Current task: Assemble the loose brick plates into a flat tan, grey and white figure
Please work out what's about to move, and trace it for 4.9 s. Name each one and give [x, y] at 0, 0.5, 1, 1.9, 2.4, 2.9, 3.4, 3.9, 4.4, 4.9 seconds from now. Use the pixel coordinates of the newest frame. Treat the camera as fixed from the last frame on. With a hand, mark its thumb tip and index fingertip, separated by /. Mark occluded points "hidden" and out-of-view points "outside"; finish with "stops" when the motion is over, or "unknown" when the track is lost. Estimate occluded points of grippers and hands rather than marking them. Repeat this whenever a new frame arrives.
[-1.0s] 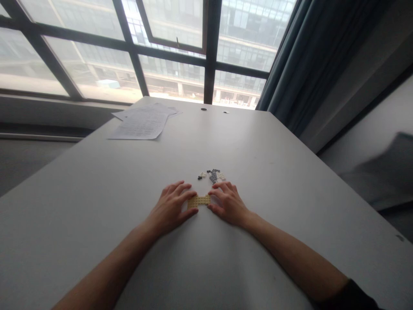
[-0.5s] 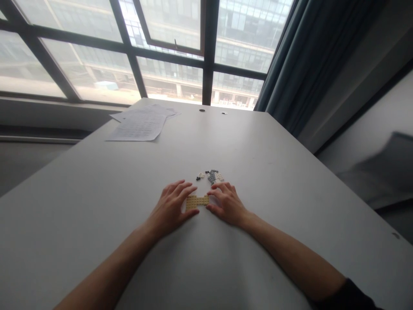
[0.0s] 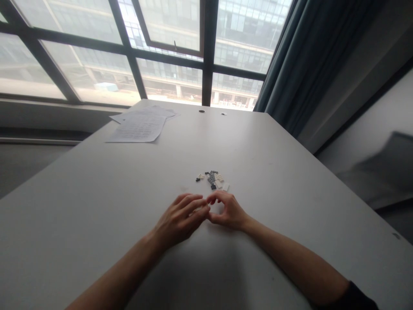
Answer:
small tan plate: [205, 203] [203, 205] [195, 194] [206, 203] stops
left hand: [203, 217]/[211, 211] [201, 212]/[206, 210] [194, 197]/[193, 192] [206, 208]/[209, 197] [206, 207]/[207, 196] [206, 208]/[206, 197] [206, 208]/[206, 197] [206, 207]/[207, 198] [197, 198]/[196, 184] [184, 189]/[183, 183]
right hand: [207, 215]/[207, 205] [206, 211]/[207, 201] [217, 193]/[213, 185] [219, 197]/[217, 189] [219, 212]/[213, 201] [215, 203]/[212, 196] [216, 206]/[213, 196] [212, 209]/[209, 197] [223, 192]/[222, 182] [219, 179]/[214, 175]

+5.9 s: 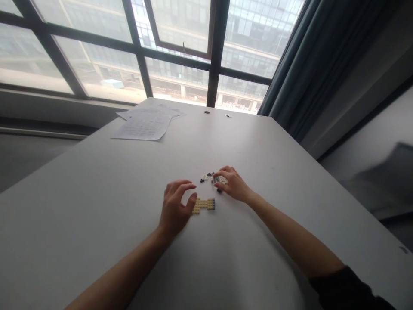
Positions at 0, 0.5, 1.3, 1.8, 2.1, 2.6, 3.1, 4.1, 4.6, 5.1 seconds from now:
long grey plate: [215, 181] [218, 202] stops
long grey plate: hidden [218, 179] [218, 179] [218, 179] [218, 179] [218, 179] [218, 179] [230, 187] [219, 203] [219, 204]
left hand: [194, 193]/[195, 189] [205, 205]/[208, 202] [207, 207]/[211, 208] [194, 195]/[197, 190] [193, 194]/[196, 191] [193, 194]/[196, 193] [193, 194]/[195, 194] [199, 199]/[202, 194] [206, 210]/[213, 206] [207, 211]/[213, 207]
right hand: [216, 184]/[213, 177] [219, 210]/[217, 200] [216, 211]/[217, 202] [222, 208]/[221, 205] [220, 209]/[219, 208] [219, 209]/[218, 207] [224, 182]/[221, 175] [233, 183]/[226, 188] [219, 211]/[219, 200] [220, 209]/[219, 200]

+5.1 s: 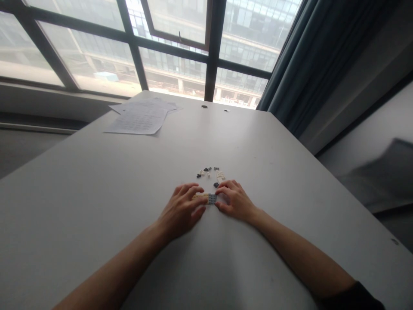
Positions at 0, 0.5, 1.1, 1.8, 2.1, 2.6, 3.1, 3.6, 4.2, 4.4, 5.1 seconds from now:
narrow white plate: hidden hidden hidden [226, 185] [226, 185] [226, 185] [226, 185] [223, 197] [218, 198] stops
left hand: [203, 206]/[210, 202] [195, 192]/[197, 188] [194, 193]/[198, 189] [183, 183]/[185, 179] [185, 184]/[186, 181] [185, 184]/[187, 181] [183, 184]/[187, 182] [189, 187]/[191, 184] [192, 189]/[193, 186] [192, 189]/[193, 186] [224, 177]/[220, 172]
right hand: [217, 204]/[215, 195] [227, 185]/[223, 178] [216, 173]/[215, 168] [225, 177]/[221, 171] [224, 178]/[221, 170] [217, 175]/[214, 170] [217, 172]/[216, 169] [226, 200]/[224, 195] [220, 202]/[218, 194] [223, 200]/[221, 191] [238, 185]/[237, 180]

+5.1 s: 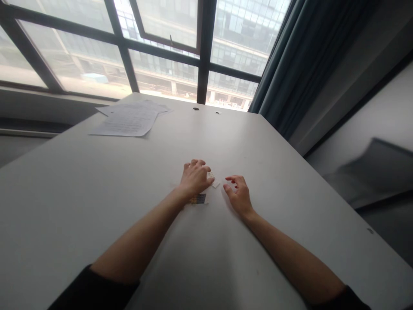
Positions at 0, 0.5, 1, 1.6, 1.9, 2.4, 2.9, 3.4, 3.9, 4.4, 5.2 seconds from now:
small white plate: hidden hidden [213, 188] [211, 199] stops
white strip plate: [210, 176] [210, 176] [210, 176] [210, 176] [210, 176] [210, 176] [210, 176] [201, 173] [192, 171] [214, 188] [216, 198]
wide white plate: [216, 183] [216, 183] [216, 183] [216, 183] [216, 183] [216, 183] [216, 183] [216, 183] [216, 184] [231, 187] [222, 198]
left hand: [213, 177]/[210, 173] [217, 175]/[214, 173] [216, 201]/[216, 191] [189, 205]/[190, 193] [190, 201]/[191, 189] [211, 183]/[210, 182] [205, 178]/[206, 170] [211, 177]/[211, 176] [189, 170]/[196, 169] [218, 201]/[220, 193] [176, 190]/[175, 178]
right hand: [226, 185]/[226, 179] [228, 184]/[227, 178] [230, 183]/[230, 177] [213, 203]/[212, 195] [212, 204]/[211, 194] [222, 189]/[221, 184] [224, 186]/[223, 180] [223, 186]/[222, 180] [215, 185]/[215, 181] [233, 189]/[230, 185] [224, 203]/[219, 196]

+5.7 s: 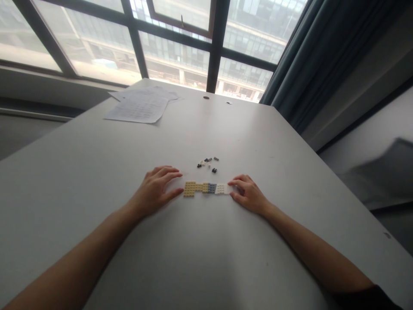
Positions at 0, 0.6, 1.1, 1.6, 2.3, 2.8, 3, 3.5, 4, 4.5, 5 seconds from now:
short grey plate: [216, 158] [216, 158] [216, 158] [216, 158] [216, 159] [222, 164] [221, 166] [225, 167] [225, 167] [218, 175] [213, 176]
short grey plate: [210, 159] [210, 159] [210, 159] [210, 159] [210, 159] [210, 159] [210, 159] [211, 157] [213, 155] [206, 172] [205, 174]
left hand: [183, 189]/[183, 176] [185, 196]/[187, 181] [182, 198]/[184, 183] [182, 199]/[184, 181] [181, 168]/[181, 163] [190, 167]/[190, 163] [194, 163]/[195, 159] [209, 159]/[212, 159] [212, 155]/[212, 157] [205, 174]/[208, 175] [202, 173]/[207, 174]
right hand: [233, 193]/[228, 185] [231, 192]/[226, 185] [229, 192]/[224, 185] [228, 192]/[224, 182] [219, 159]/[213, 159] [228, 161]/[221, 159] [221, 165]/[222, 163] [228, 169]/[224, 165] [225, 169]/[223, 165] [219, 179]/[216, 176] [215, 176]/[213, 175]

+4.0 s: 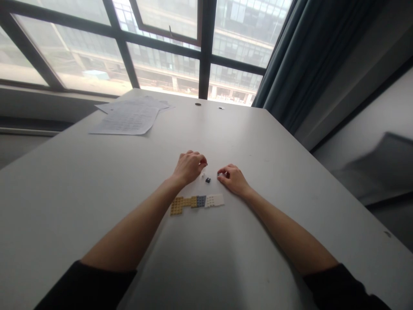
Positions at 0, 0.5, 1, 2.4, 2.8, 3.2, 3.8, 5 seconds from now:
short grey plate: [219, 175] [212, 185] [207, 186] [203, 191] stops
short grey plate: [206, 164] [198, 183] [198, 185] [200, 192] stops
left hand: [205, 164]/[205, 166] [199, 185]/[202, 185] [195, 184]/[201, 184] [198, 188]/[201, 190] [199, 188]/[201, 189] [188, 174]/[189, 175] [191, 176]/[191, 176] [186, 183]/[187, 184]
right hand: [219, 177]/[218, 173] [214, 189]/[210, 185] [209, 186]/[207, 185] [206, 189]/[202, 188] [205, 190]/[202, 189] [216, 178]/[213, 176] [207, 181]/[205, 180] [199, 168]/[198, 169]

